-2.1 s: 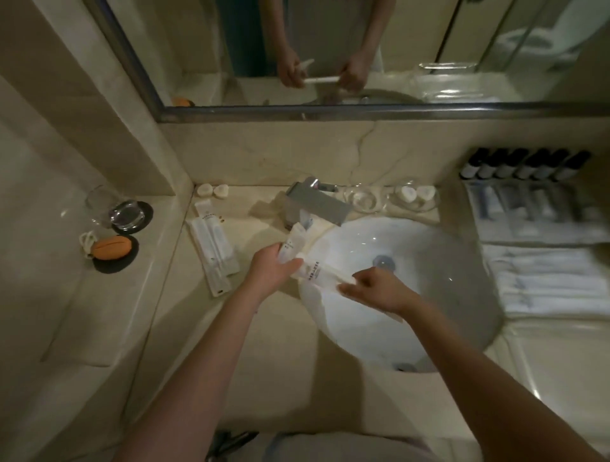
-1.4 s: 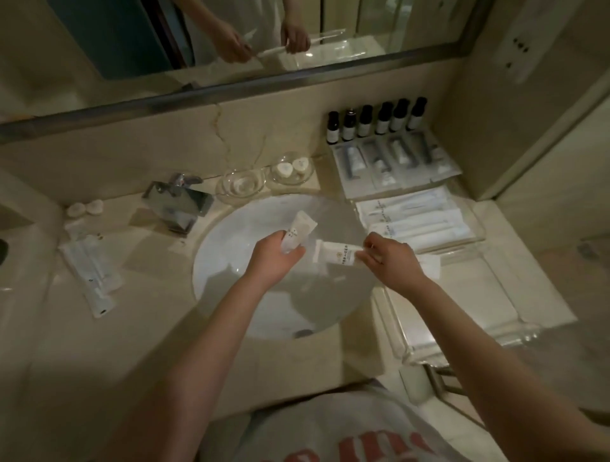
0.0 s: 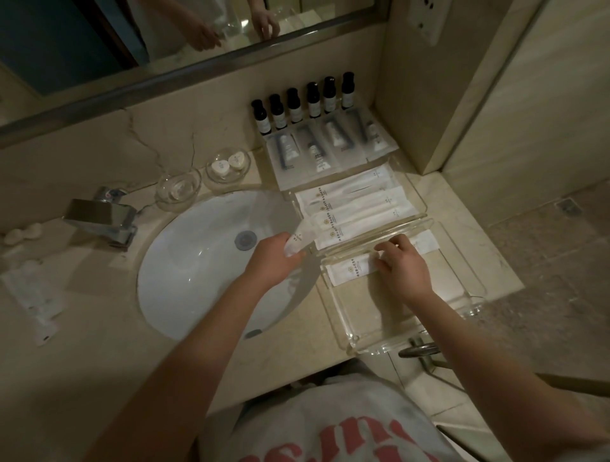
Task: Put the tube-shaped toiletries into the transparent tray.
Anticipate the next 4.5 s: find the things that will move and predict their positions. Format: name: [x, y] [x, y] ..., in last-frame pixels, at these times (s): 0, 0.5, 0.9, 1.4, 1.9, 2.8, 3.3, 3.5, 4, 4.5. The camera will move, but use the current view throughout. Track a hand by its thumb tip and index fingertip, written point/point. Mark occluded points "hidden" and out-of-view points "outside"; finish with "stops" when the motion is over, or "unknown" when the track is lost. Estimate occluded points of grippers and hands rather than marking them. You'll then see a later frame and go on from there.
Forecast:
long white toiletry packet: [298, 239] [325, 241] [365, 256] [405, 272] [397, 276] [382, 276] stops
left hand: [302, 251]/[295, 246] [324, 255]/[316, 254] [329, 271]/[326, 275] [357, 298]/[360, 283] [351, 312]/[346, 298] [326, 283]/[323, 275] [188, 285]/[183, 267] [124, 308]/[117, 290] [14, 327]/[9, 330] [19, 309]/[18, 316]
right hand: [380, 261]/[379, 252] [344, 225]/[349, 239] [398, 232]/[409, 227] [428, 268]/[453, 251] [409, 280]/[408, 269] [371, 270]/[378, 243] [237, 285]/[236, 260] [173, 298]/[171, 274] [55, 295]/[54, 275] [35, 294]/[39, 274]

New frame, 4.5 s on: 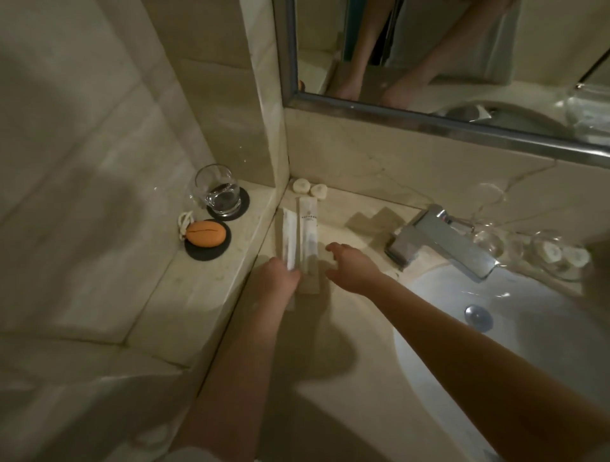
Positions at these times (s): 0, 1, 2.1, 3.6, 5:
long white toiletry packet: [289, 253] [288, 267] outside outside outside
long white toiletry packet: [309, 243] [336, 246] outside outside outside
left hand: [298, 268]/[288, 270] [289, 279]/[287, 277] [607, 405]/[594, 420] outside outside
right hand: [327, 269]/[329, 247] [344, 274]/[342, 270] outside outside outside

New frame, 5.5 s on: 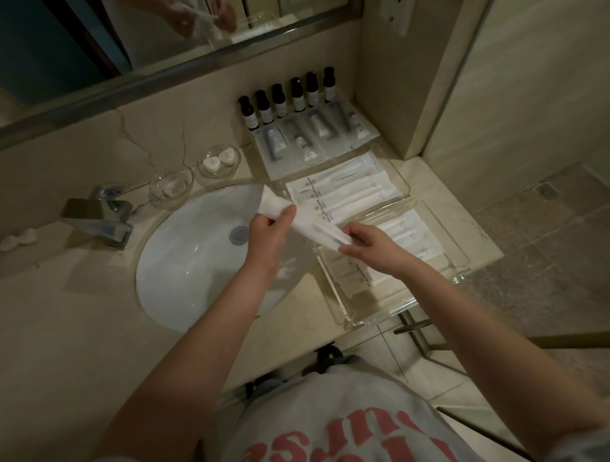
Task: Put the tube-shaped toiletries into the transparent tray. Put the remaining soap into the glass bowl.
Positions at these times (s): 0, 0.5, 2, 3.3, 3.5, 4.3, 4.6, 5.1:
long white toiletry packet: [307, 223] [372, 254] [396, 282] [393, 279] [393, 279] hidden hidden hidden
small round white soap: [28, 236] [28, 236] [28, 236] [28, 236] [28, 236] [28, 236] [46, 228] [42, 238]
left hand: [291, 207]/[291, 204] [335, 242]/[337, 243] [363, 295]/[363, 275] [243, 242]/[236, 219] [173, 254]/[162, 231] outside [6, 247]/outside [6, 253]/outside
right hand: [339, 250]/[340, 247] [374, 249]/[388, 262] [388, 271]/[388, 241] [283, 235]/[281, 211] [212, 244]/[208, 220] [7, 241]/[3, 226] [14, 228]/[11, 217] [15, 235]/[3, 227]

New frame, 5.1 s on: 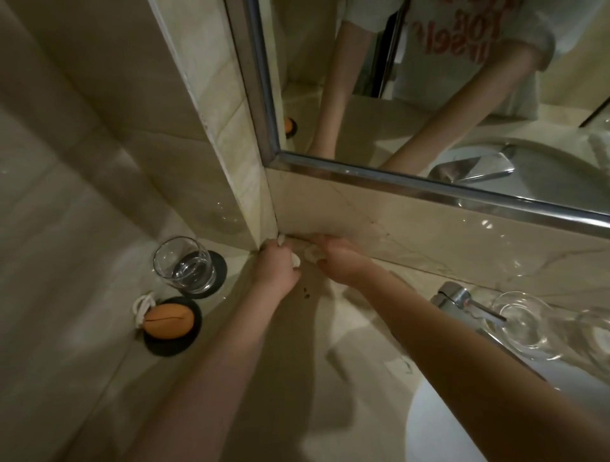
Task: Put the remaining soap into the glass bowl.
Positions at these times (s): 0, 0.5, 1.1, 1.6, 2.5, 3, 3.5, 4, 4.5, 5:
small round white soap: [294, 259] [284, 274] [410, 317] [577, 331] [574, 302] [541, 322] [525, 321] [532, 327] [526, 322] [532, 321]
small round white soap: [314, 253] [319, 257] [475, 304] [588, 339] [528, 320] [531, 320] [515, 317] [534, 315] [521, 320] [514, 321]
left hand: [296, 266]/[288, 251] [289, 283]/[280, 267] [416, 323]/[401, 293] [582, 338]/[555, 301] [568, 314]/[554, 295] [523, 321]/[518, 294] [510, 322]/[508, 293] [540, 319]/[513, 291] [519, 332]/[506, 304] [521, 327]/[511, 307]
right hand: [321, 258]/[310, 236] [321, 267]/[315, 248] [478, 339]/[480, 300] outside/[595, 344] [553, 344]/[547, 307] [563, 339]/[555, 311] [544, 334]/[533, 302] [575, 332]/[553, 301] [566, 329]/[537, 310] [541, 364]/[557, 345]

